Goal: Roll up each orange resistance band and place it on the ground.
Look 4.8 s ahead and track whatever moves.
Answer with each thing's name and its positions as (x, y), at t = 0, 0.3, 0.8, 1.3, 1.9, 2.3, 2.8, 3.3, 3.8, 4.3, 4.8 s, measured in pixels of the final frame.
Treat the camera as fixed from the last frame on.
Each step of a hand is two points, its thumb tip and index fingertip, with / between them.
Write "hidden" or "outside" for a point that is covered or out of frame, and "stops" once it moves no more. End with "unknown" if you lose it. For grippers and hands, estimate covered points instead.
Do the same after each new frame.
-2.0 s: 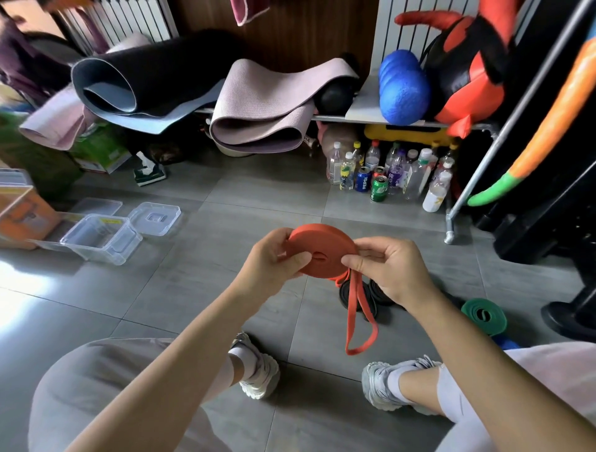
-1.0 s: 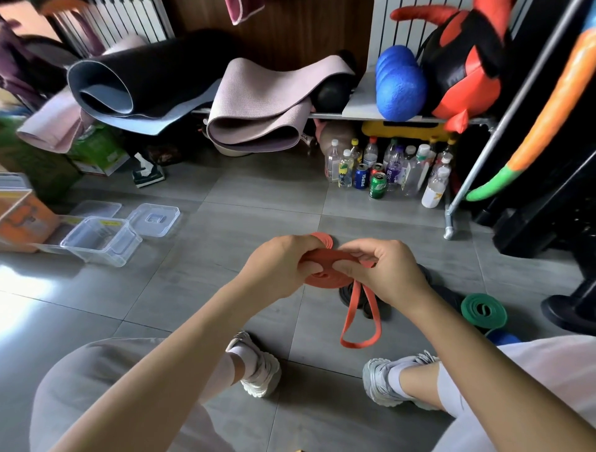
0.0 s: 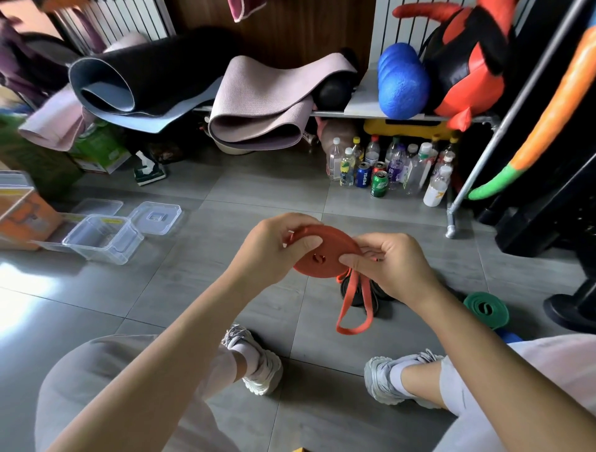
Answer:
orange resistance band: (320, 252) (322, 256) (303, 223) (264, 205) (252, 214) (294, 242) (297, 256) (300, 252) (311, 229) (318, 261) (306, 255)
left hand: (321, 238)/(328, 226) (319, 250)/(320, 233) (297, 218)/(296, 206) (259, 202)/(254, 190) (245, 209)/(244, 199) (286, 237)/(288, 225) (299, 238)/(301, 234) (297, 244)/(299, 231) (295, 227)/(293, 222) (313, 243)/(327, 229) (294, 238)/(303, 225)
right hand: (340, 259)/(336, 246) (338, 260)/(331, 246) (355, 304)/(355, 299) (360, 299)/(357, 291) (373, 286)/(364, 296) (326, 249)/(322, 244) (314, 253)/(312, 240) (320, 258)/(319, 242) (333, 237)/(333, 224) (319, 256)/(315, 240) (325, 260)/(329, 247)

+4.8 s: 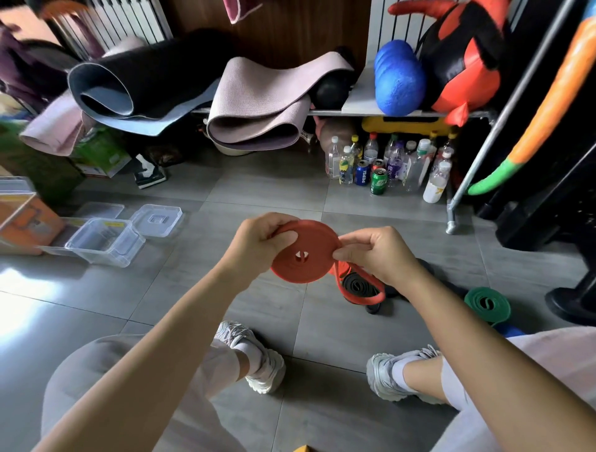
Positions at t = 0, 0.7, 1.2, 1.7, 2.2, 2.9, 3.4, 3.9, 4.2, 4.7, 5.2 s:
orange resistance band: (304, 252) (306, 247) (304, 227) (309, 244) (313, 253) (306, 242) (305, 203) (305, 257) (308, 272) stops
left hand: (292, 235)/(300, 223) (300, 234)/(301, 219) (294, 221)/(290, 211) (295, 232)/(301, 228) (306, 244)/(312, 234) (297, 227)/(301, 220) (280, 200)/(286, 199) (290, 250)/(290, 254) (296, 266)/(296, 269) (304, 271)/(303, 274) (304, 269)/(304, 269)
right hand: (323, 256)/(326, 243) (327, 245)/(330, 232) (330, 241)/(332, 227) (327, 245)/(325, 232) (332, 245)/(326, 235) (332, 237)/(330, 236) (330, 210)/(328, 213) (319, 263)/(319, 268) (321, 277)/(325, 281) (323, 278)/(331, 283) (327, 276)/(327, 280)

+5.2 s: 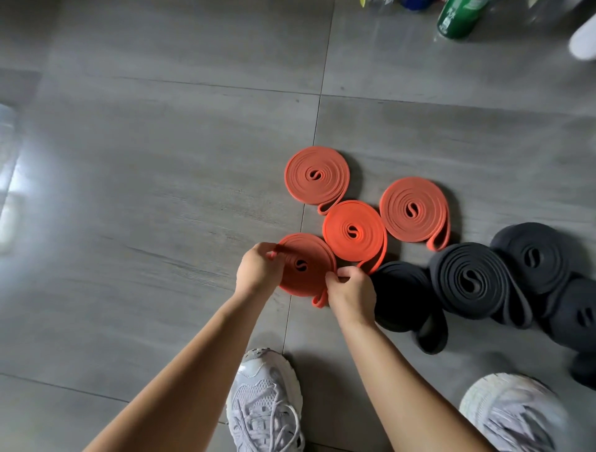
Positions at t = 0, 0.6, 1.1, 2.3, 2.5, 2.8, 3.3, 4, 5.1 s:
orange resistance band: (304, 265) (341, 231) (352, 232) (410, 212) (408, 213) (407, 212) (401, 222) stops
left hand: (284, 255)/(285, 248) (321, 237)/(313, 221) (328, 229)/(328, 220) (389, 198)/(383, 199) (392, 196)/(382, 196) (398, 196)/(376, 186) (287, 193)/(276, 197) (284, 177)/(285, 181) (298, 155)/(300, 146)
right hand: (334, 270)/(335, 274) (364, 226)/(371, 234) (387, 236)/(392, 253) (442, 215)/(463, 232) (428, 199)/(451, 192) (408, 197)/(443, 196) (355, 167)/(363, 155) (344, 143)/(349, 148) (337, 160)/(346, 137)

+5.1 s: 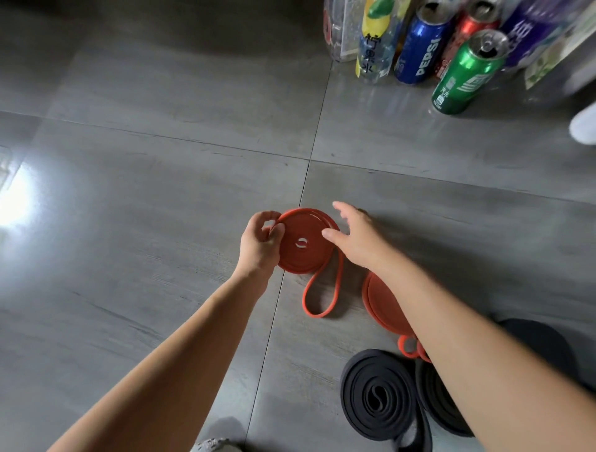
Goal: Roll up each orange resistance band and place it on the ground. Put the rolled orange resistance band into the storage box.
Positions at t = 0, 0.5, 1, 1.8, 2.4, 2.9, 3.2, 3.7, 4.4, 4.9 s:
orange resistance band: (385, 301) (385, 301) hidden hidden (405, 260) hidden hidden hidden hidden hidden
rolled orange resistance band: (304, 241) (311, 219) (402, 302) (400, 299) (407, 317) hidden hidden hidden hidden hidden
left hand: (279, 225)/(281, 216) (283, 200)/(285, 191) (371, 289)/(378, 278) (373, 280)/(367, 273) (406, 282)/(373, 270) unknown
right hand: (320, 231)/(332, 205) (335, 205)/(335, 197) (418, 285)/(426, 303) (415, 281)/(439, 269) (409, 290)/(434, 270) unknown

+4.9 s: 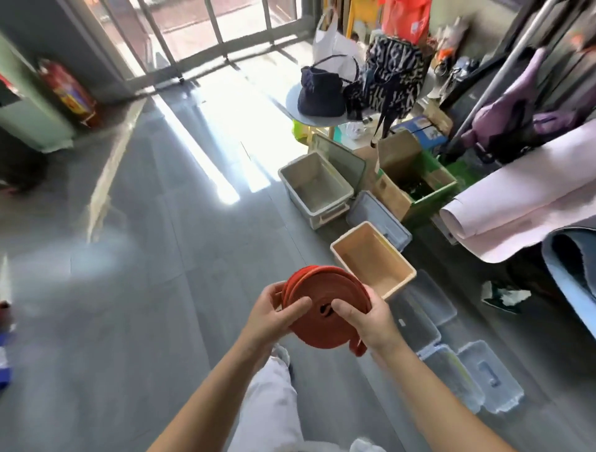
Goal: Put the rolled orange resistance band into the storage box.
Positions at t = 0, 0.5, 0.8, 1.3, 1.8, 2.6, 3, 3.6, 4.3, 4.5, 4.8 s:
bright orange rolled resistance band: (297, 275) (288, 139) (304, 132) hidden hidden hidden hidden hidden hidden hidden hidden
rolled orange resistance band: (326, 308) (291, 161) (304, 146) (317, 195) (317, 196) (317, 196) (317, 196) hidden hidden hidden hidden
left hand: (315, 301)/(301, 287) (288, 142)/(286, 148) (304, 132)/(299, 138) (318, 188)/(316, 189) (314, 180)/(313, 183) (301, 104)/(326, 109) (308, 195)/(338, 209) outside unknown
right hand: (330, 298)/(342, 283) (292, 150)/(301, 171) (305, 139)/(310, 153) (320, 192)/(321, 200) (313, 191)/(330, 197) (280, 146)/(300, 171) (263, 245)/(273, 277) outside unknown

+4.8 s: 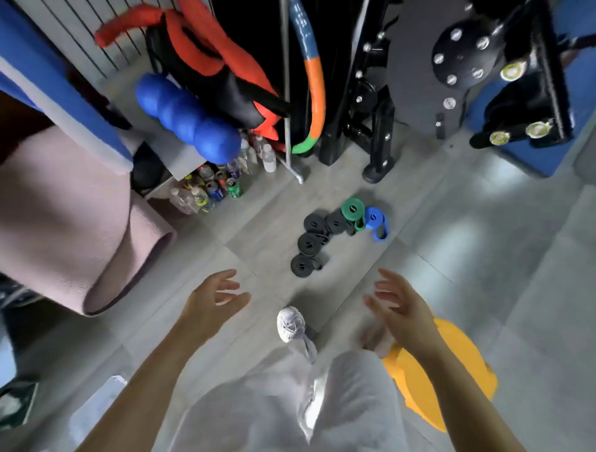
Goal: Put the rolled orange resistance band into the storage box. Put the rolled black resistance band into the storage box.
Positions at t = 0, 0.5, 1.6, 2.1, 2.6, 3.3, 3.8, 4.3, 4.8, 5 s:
rolled black resistance band: (302, 266) (302, 266) (302, 266) hidden hidden (306, 230) hidden hidden hidden hidden
rolled black resistance band: (309, 244) (309, 244) (308, 245) (299, 264) (302, 265) (314, 238) (313, 223) (313, 232) (335, 225) (334, 226)
left hand: (254, 297)/(240, 274) (306, 248)/(291, 250) (307, 251)/(305, 251) (294, 270)/(290, 266) (301, 266)/(297, 268) (313, 236)/(302, 234) (312, 219)/(305, 220) (313, 230)/(311, 230) (338, 216)/(330, 219) (338, 216)/(329, 219)
right hand: (363, 299)/(373, 272) (341, 239)/(342, 232) (317, 257)/(306, 231) (311, 277)/(301, 252) (297, 263)/(287, 246) (314, 242)/(313, 231) (310, 221)/(316, 221) (312, 232)/(313, 228) (336, 224)/(338, 220) (333, 222)/(340, 222)

